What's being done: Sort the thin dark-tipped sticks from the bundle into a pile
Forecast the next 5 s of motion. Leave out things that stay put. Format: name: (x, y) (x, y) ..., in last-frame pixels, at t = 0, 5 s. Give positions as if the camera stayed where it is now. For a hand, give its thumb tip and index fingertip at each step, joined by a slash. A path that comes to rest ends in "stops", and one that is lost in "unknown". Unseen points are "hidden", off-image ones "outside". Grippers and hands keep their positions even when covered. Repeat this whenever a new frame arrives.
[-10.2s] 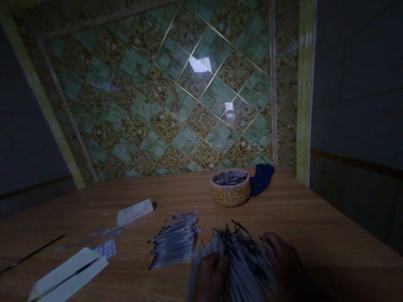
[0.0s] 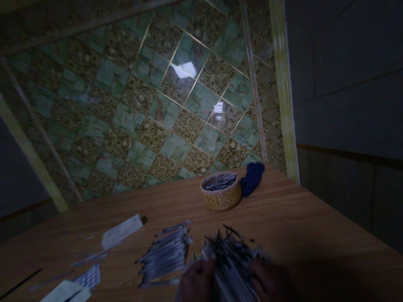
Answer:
left hand: (213, 253)/(211, 277) (245, 298)/(244, 298)
right hand: (258, 283)/(250, 279) (253, 256)/(255, 273)

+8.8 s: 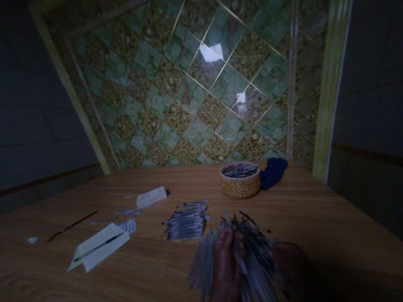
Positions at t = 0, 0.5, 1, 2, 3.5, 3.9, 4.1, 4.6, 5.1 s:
thin grey dark-tipped stick: (236, 243) (238, 243) (238, 244) (233, 239) (247, 246) (270, 251) (271, 251) (271, 253) (251, 247)
left hand: (235, 228)/(236, 229) (238, 228)/(238, 229) (238, 228)/(238, 230) (232, 226)/(231, 222) (247, 226)/(254, 239) (270, 244)/(276, 263) (274, 249)/(279, 273) (275, 253)/(275, 272) (256, 244)/(252, 257)
right hand: (269, 253)/(274, 263) (273, 249)/(278, 261) (276, 245)/(283, 258) (238, 257)/(241, 269) unknown

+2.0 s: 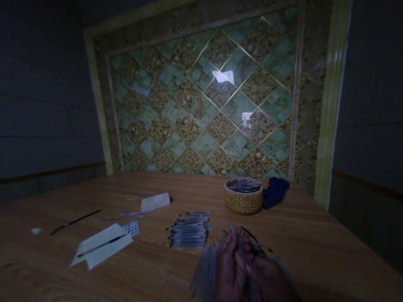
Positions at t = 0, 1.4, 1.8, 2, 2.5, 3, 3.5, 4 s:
thin grey dark-tipped stick: (240, 247) (252, 256) (274, 264) (275, 264) (274, 267) (256, 257) hidden hidden
left hand: (239, 235)/(239, 231) (253, 237)/(258, 251) (274, 256)/(279, 277) (278, 260)/(281, 286) (279, 265)/(278, 286) (261, 254)/(256, 268) (244, 244)/(242, 254) (243, 249)/(239, 255)

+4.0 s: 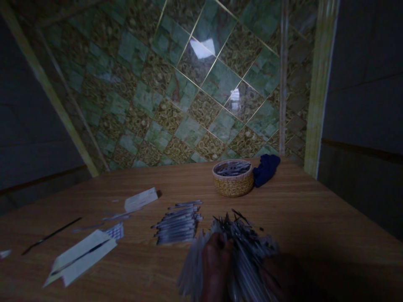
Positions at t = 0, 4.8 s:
left hand: (229, 240)/(226, 248) (198, 215)/(199, 218)
right hand: (263, 271)/(266, 279) (205, 238)/(208, 260)

